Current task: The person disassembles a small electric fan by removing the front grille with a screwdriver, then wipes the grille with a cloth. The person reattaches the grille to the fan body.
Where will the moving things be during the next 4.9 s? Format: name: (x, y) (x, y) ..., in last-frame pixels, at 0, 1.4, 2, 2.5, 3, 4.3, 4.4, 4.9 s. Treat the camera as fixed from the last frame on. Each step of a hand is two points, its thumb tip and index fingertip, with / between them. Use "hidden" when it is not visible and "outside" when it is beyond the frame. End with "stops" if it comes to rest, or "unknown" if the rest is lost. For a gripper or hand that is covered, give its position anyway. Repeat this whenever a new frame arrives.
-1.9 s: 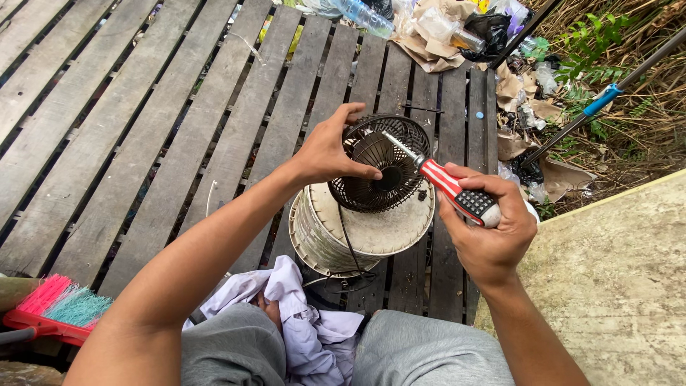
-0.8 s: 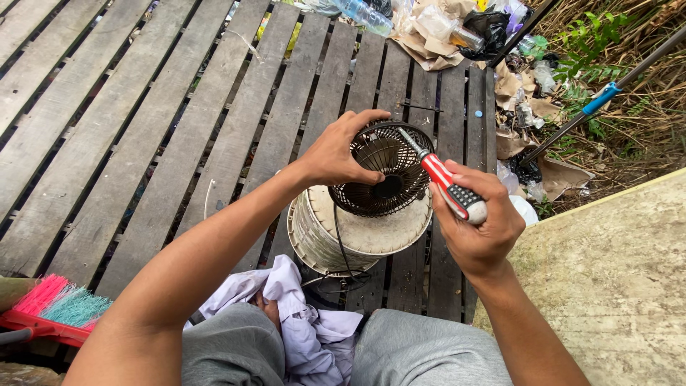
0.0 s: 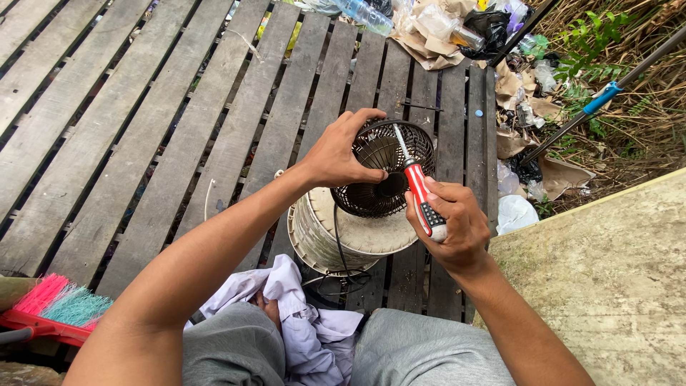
flag-patterned screwdriver: (418, 184) (411, 186) (431, 183) (410, 186) (434, 172) (508, 163) (500, 168) (501, 176)
round wire front grille: (386, 181) (382, 180) (384, 181) (383, 175) (380, 175) (369, 189) stops
left hand: (382, 177)/(383, 115) (379, 179)/(379, 113) (379, 186)/(382, 116) (382, 178)/(380, 108) (377, 181)/(380, 108) (347, 190)/(385, 130) stops
right hand: (404, 200)/(429, 198) (396, 203)/(415, 202) (419, 196)/(440, 192) (399, 200)/(416, 209) (426, 187)/(450, 185) (528, 159)/(543, 160) (523, 163)/(537, 166) (517, 169)/(532, 174)

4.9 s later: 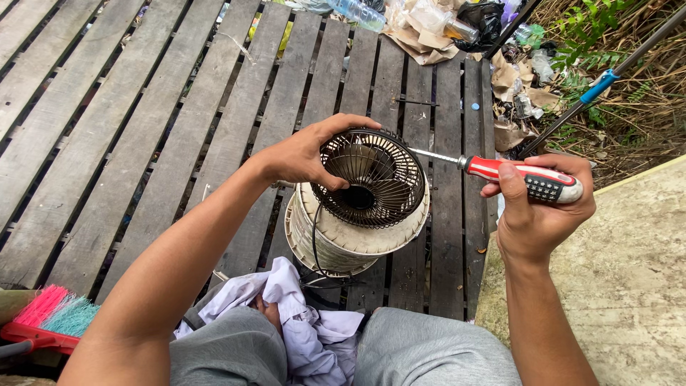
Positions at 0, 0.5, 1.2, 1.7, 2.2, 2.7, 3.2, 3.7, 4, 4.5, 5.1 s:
flag-patterned screwdriver: (495, 172) (490, 148) (507, 126) (421, 171) (423, 162) (374, 173) (371, 184) (549, 160) (545, 146) (482, 144) (480, 144)
round wire front grille: (363, 191) (365, 190) (366, 188) (364, 176) (370, 177) (370, 181) (367, 181) (369, 194) (370, 189) (367, 186) (366, 186)
left hand: (341, 192)/(378, 127) (344, 194)/(381, 129) (344, 188)/(384, 125) (348, 173)/(365, 112) (339, 121)/(356, 122) (336, 124)/(355, 127) (355, 151)/(357, 145) (352, 199)/(383, 133) (350, 195)/(384, 121) (349, 188)/(384, 128) (347, 187)/(383, 128)
right hand: (511, 164)/(527, 169) (499, 133)/(519, 136) (533, 105)/(545, 104) (382, 187)/(411, 136) (388, 172)/(413, 154) (337, 220)/(376, 126) (340, 221)/(365, 142) (581, 125)/(583, 121) (588, 133)/(595, 118) (471, 150)/(520, 133) (470, 149)/(517, 137)

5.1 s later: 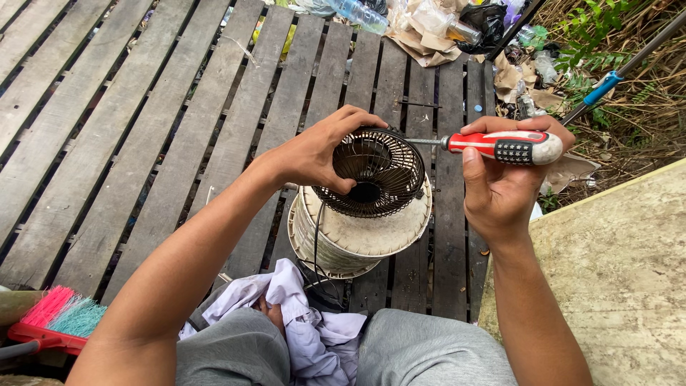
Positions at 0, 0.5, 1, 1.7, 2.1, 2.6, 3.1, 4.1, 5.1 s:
flag-patterned screwdriver: (480, 145) (474, 105) (458, 108) (443, 117) (441, 122) (452, 128) (438, 156) (415, 163) (425, 137)
small black electric fan body: (369, 172) (368, 170) (370, 170) (375, 171) (375, 169) (371, 166) (361, 161) (358, 157) (363, 170)
round wire front grille: (367, 187) (366, 185) (367, 186) (372, 188) (373, 186) (367, 183) (358, 177) (355, 170) (368, 189)
left hand: (348, 188)/(384, 129) (346, 187)/(383, 126) (345, 188)/(386, 128) (348, 193)/(397, 133) (353, 193)/(391, 136) (347, 187)/(388, 130) (339, 177)/(372, 120) (333, 173)/(358, 111) (362, 129)/(372, 133)
right hand: (470, 149)/(517, 138) (467, 109)/(507, 81) (449, 118)/(483, 85) (457, 105)/(460, 94) (447, 107)/(448, 105) (457, 111)/(460, 104) (411, 174)/(418, 149) (381, 186)/(399, 135) (403, 184)/(404, 143)

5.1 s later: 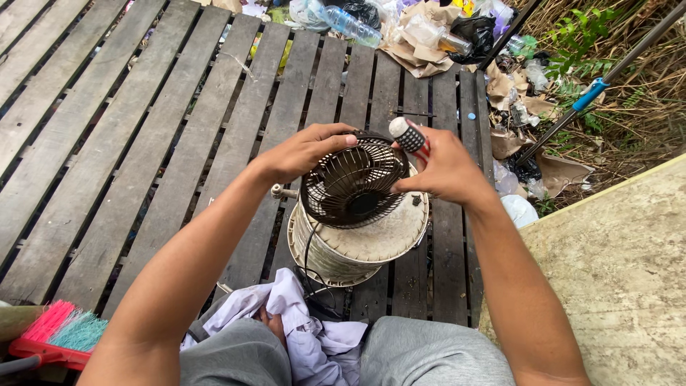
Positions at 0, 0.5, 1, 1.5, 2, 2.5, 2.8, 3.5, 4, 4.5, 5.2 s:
flag-patterned screwdriver: (413, 143) (410, 145) (411, 147) (410, 154) (403, 148) (404, 141) (422, 142) (439, 180) (474, 196) (526, 200) (446, 201)
small black electric fan body: (354, 177) (365, 191) (366, 195) (363, 200) (362, 198) (358, 197) (357, 191) (350, 190) (349, 188) (343, 189) (340, 192)
round wire front grille: (359, 195) (373, 200) (373, 203) (367, 205) (371, 205) (374, 200) (375, 198) (383, 214) (409, 230) (450, 250) (419, 147)
left hand: (352, 137)/(362, 141) (342, 143)/(358, 155) (345, 144)/(361, 157) (341, 145)/(355, 161) (350, 152)/(363, 148) (354, 147)/(366, 152) (346, 144)/(358, 153) (330, 144)/(342, 162) (328, 142)/(339, 163) (323, 142)/(333, 163) (327, 133)/(322, 155)
right hand: (393, 189)/(393, 149) (381, 189)/(405, 160) (382, 191)/(414, 167) (375, 190)/(406, 176) (378, 189)/(401, 164) (379, 185)/(391, 154) (399, 171)/(406, 153) (423, 217)/(420, 206) (453, 234)/(455, 223) (503, 237)/(504, 226) (423, 203)/(437, 204)

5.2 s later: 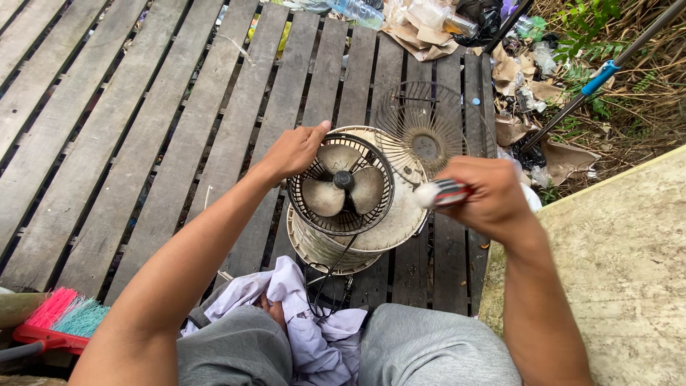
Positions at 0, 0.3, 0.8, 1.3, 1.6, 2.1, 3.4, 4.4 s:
flag-patterned screwdriver: (450, 193) (411, 199) (447, 161) (392, 134) (384, 153) (372, 145) (387, 140) (386, 139)
round wire front grille: (422, 136) (407, 126) (370, 113) (399, 144) (408, 154) (392, 140) (409, 138) (407, 136)
olive green cloth: hidden hidden hidden hidden hidden hidden (506, 291) (530, 232)
left hand: (328, 122)/(324, 145) (326, 101)/(342, 108) (330, 101)/(330, 97) (363, 123)/(368, 131) (376, 133)/(383, 147) (369, 129)/(368, 135) (386, 126)/(384, 128) (387, 122)/(384, 126)
right hand: (426, 195)/(440, 195) (387, 190)/(397, 190) (430, 162)/(440, 148) (385, 141)/(396, 116) (380, 147)/(389, 128) (492, 232)/(496, 223) (583, 298)/(556, 270) (639, 185)/(668, 155)

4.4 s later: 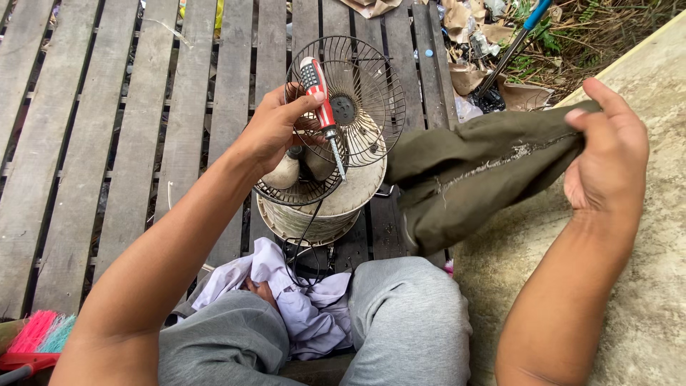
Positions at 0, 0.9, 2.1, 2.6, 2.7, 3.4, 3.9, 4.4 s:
flag-patterned screwdriver: (324, 110) (323, 116) (315, 107) (307, 101) (309, 100) (321, 103) (322, 106) (314, 101)
round wire front grille: (344, 104) (343, 109) (327, 96) (320, 90) (322, 88) (335, 83) (335, 85) (326, 83)
olive green cloth: (477, 177) (437, 209) (397, 189) (437, 160) (435, 158) (378, 212) (376, 214) (426, 173)
left hand: (320, 93)/(320, 97) (317, 97)/(318, 103) (308, 89)/(304, 91) (296, 83)/(298, 89) (299, 83)/(300, 88) (310, 89)/(308, 86) (309, 93)/(307, 88) (303, 85)/(302, 87)
right hand: (563, 111)/(589, 77) (546, 106)/(526, 106) (451, 122)/(452, 79) (533, 60)/(535, 49) (521, 63)/(507, 62) (355, 152)/(362, 132) (374, 139)/(366, 136) (487, 102)/(491, 81)

